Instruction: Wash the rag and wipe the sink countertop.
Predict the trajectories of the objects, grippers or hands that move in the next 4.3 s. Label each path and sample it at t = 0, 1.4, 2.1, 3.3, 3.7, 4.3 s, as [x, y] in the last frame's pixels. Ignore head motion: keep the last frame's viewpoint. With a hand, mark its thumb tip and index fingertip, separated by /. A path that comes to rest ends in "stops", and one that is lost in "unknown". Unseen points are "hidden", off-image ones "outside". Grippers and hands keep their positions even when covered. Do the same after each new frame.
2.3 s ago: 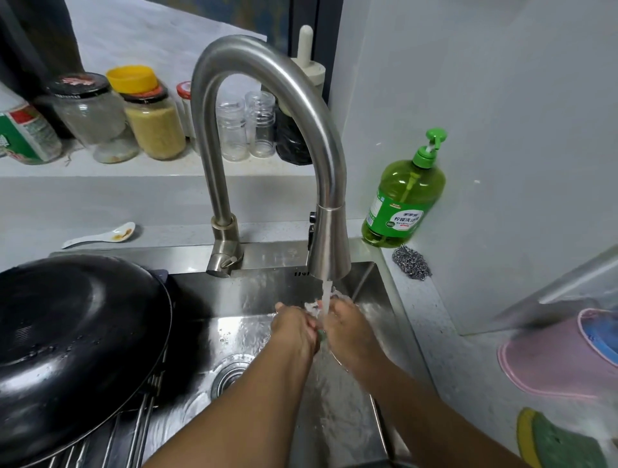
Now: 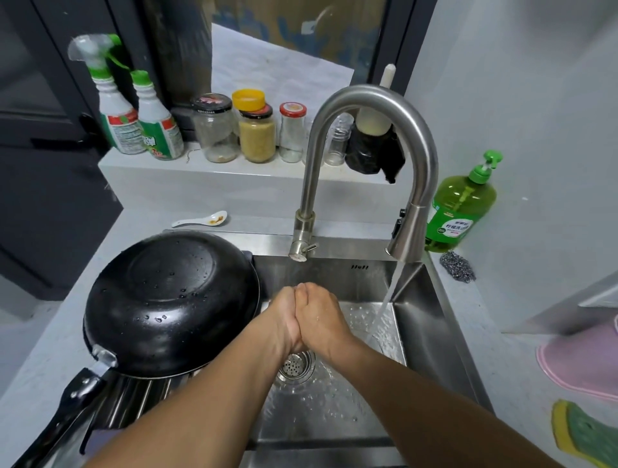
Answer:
green and pink rag: hidden [293, 308] [324, 346] [483, 305] [474, 275] hidden
steel wool scrubber: [457, 267] [457, 267] [457, 267] [471, 263] [479, 243] [472, 252]
left hand: [298, 291]/[308, 297] [277, 297]/[283, 252] [315, 294]/[328, 330] [468, 281]/[479, 267] [464, 248]/[467, 239] [464, 274]/[477, 271]
right hand: [301, 282]/[292, 302] [326, 302]/[311, 284] [315, 305]/[322, 320] [462, 332]/[456, 315] [445, 283]/[441, 266] [451, 294]/[446, 270]

